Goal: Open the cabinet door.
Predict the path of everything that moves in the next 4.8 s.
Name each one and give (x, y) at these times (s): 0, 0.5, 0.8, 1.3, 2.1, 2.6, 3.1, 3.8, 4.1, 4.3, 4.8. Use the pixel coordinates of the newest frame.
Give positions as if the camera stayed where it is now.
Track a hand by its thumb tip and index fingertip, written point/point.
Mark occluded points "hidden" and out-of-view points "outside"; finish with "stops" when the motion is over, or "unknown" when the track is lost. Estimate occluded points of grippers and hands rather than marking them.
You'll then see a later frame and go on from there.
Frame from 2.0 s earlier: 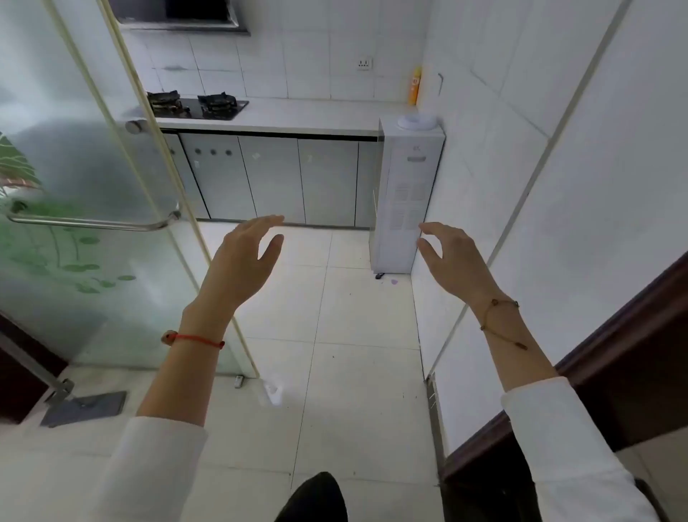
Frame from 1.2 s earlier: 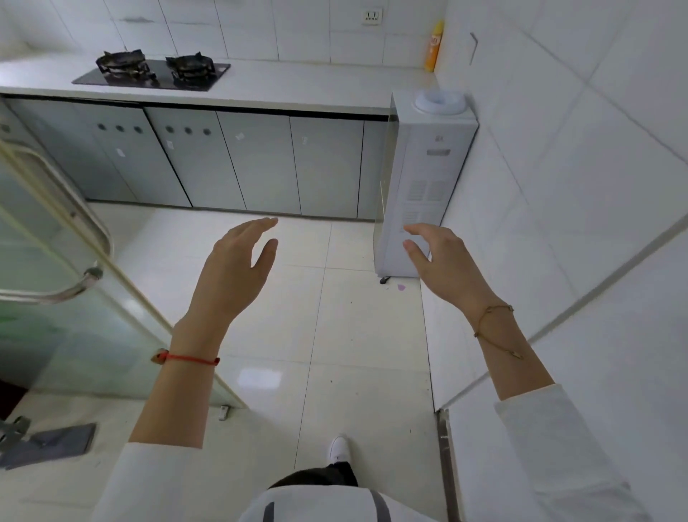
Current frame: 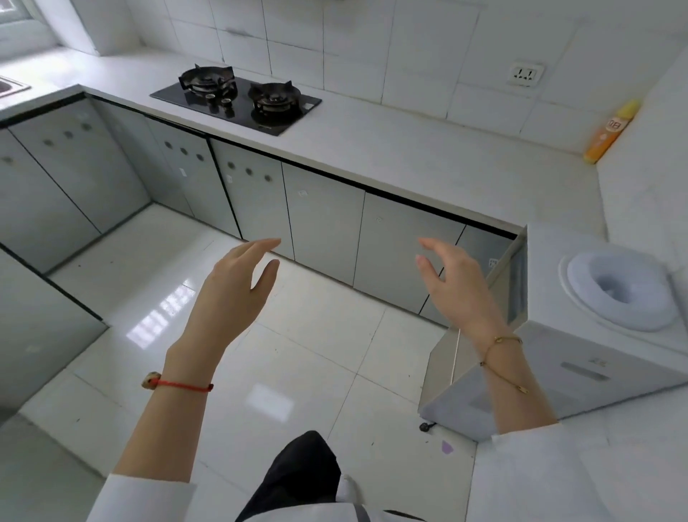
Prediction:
left hand: (272, 263)/(277, 242) (279, 169)/(281, 158) (283, 131)/(286, 124) (297, 123)/(300, 119) (317, 161)/(318, 158) (326, 206)/(328, 200) (336, 203)/(338, 197) (350, 186)/(353, 184) (346, 190)/(350, 188) (342, 194)/(346, 191) (343, 225)/(331, 206)
right hand: (420, 256)/(421, 239) (375, 167)/(376, 160) (360, 134)/(361, 131) (366, 132)/(368, 129) (367, 163)/(367, 161) (366, 197)/(366, 190) (365, 200)/(366, 191) (363, 197)/(365, 187) (362, 200)/(365, 188) (357, 203)/(360, 191) (344, 214)/(345, 202)

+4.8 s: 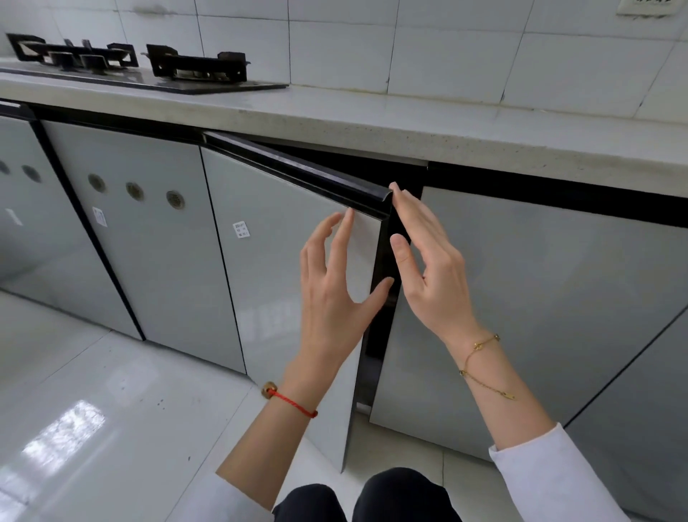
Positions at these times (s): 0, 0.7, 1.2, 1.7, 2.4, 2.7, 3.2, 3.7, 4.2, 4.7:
grey cabinet door with black trim: (292, 296) (248, 318) (199, 337) (163, 323) (161, 322) (135, 307) stops
grey cabinet door with black trim: (521, 323) (521, 323) (521, 323) (521, 323) (521, 323) (521, 323) (521, 323) (526, 298) (524, 319) (514, 375)
left hand: (388, 274)/(348, 214) (256, 321)/(215, 260) (77, 348)/(15, 272) outside outside (94, 262)/(58, 215) (342, 230)/(338, 199) (421, 214)/(423, 202) (420, 229)/(427, 221) (452, 299)/(468, 263)
right hand: (397, 233)/(400, 191) (247, 281)/(223, 238) (49, 284)/outside outside outside (169, 243)/(160, 192) (367, 215)/(368, 179) (429, 191)/(433, 156) (428, 215)/(432, 178) (474, 270)/(483, 221)

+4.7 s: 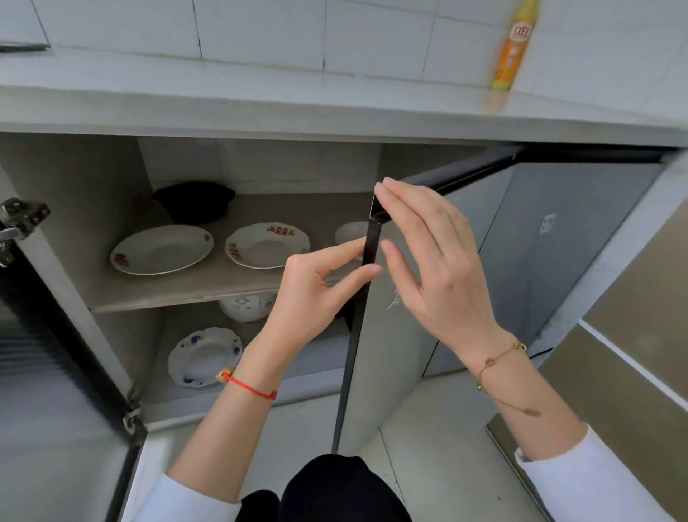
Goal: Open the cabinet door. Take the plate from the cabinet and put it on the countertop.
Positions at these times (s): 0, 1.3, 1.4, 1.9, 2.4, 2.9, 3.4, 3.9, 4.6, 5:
grey cabinet door with black trim: (425, 307) (527, 326) (524, 321) (519, 326) (520, 332) (495, 374) stops
left hand: (377, 264)/(380, 227) outside outside outside outside (389, 295)/(388, 258) (168, 285)/(153, 256) (119, 270)/(104, 256) (125, 257)/(122, 268) (120, 269)/(124, 264)
right hand: (392, 232)/(389, 185) outside outside outside outside (517, 281)/(517, 241) (301, 259)/(295, 232) (217, 235)/(212, 219) (205, 228)/(209, 233) (205, 229)/(202, 230)

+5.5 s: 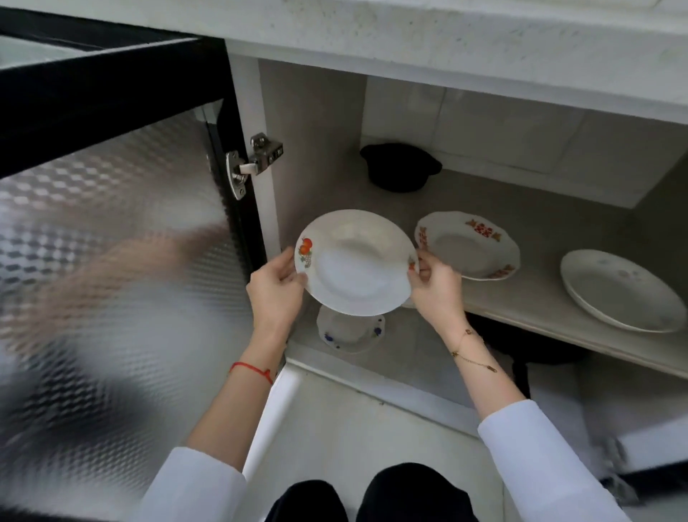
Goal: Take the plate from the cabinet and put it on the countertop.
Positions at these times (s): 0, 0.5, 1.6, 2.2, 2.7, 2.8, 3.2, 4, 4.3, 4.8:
white plate with orange fruit motif: (356, 262) (348, 354) (332, 344) hidden hidden hidden outside outside outside outside
left hand: (302, 280)/(296, 247) (279, 379)/(269, 337) (246, 383)/(235, 328) unknown
right hand: (411, 268)/(404, 254) (416, 367)/(418, 340) (416, 358)/(416, 329) unknown

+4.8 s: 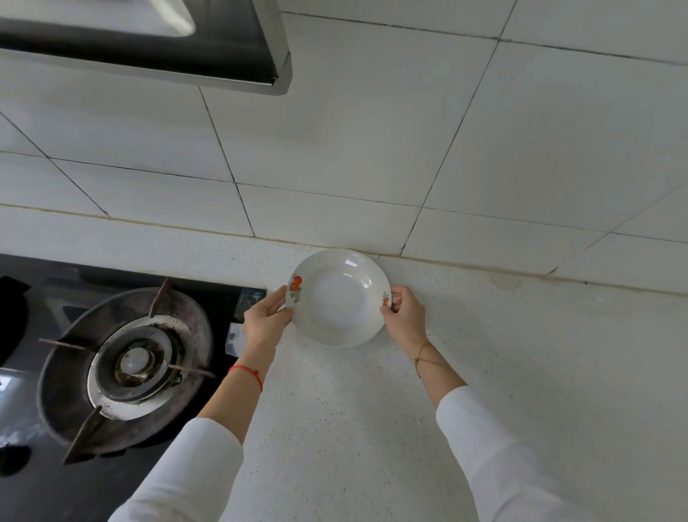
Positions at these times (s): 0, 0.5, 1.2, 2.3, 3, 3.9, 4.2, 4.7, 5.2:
scalloped white plate with red patterns: outside outside outside outside outside outside (421, 500) (419, 491) outside
left hand: (294, 312)/(283, 292) (289, 312)/(277, 292) (290, 489)/(284, 432) outside outside (381, 518)/(375, 496) (381, 482)/(374, 469) (386, 478)/(381, 468) outside
right hand: (386, 309)/(386, 295) (396, 313)/(406, 296) (510, 472)/(522, 421) outside outside outside/(468, 503) (448, 480)/(451, 470) (443, 472)/(441, 459) outside

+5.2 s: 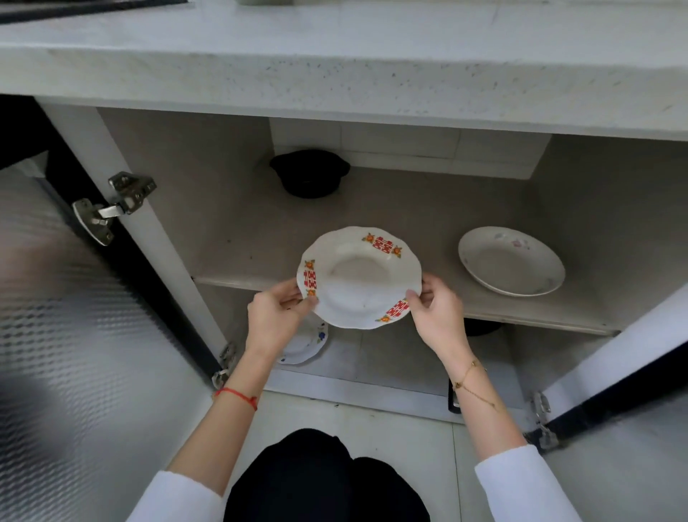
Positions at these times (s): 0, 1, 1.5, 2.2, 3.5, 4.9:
scalloped white plate with red patterns: (359, 277) (279, 296) (32, 70) hidden outside outside
left hand: (314, 300)/(309, 282) (244, 349)/(235, 313) (45, 400)/(52, 320) unknown
right hand: (411, 292)/(408, 282) (367, 332)/(370, 305) (365, 354)/(376, 298) unknown

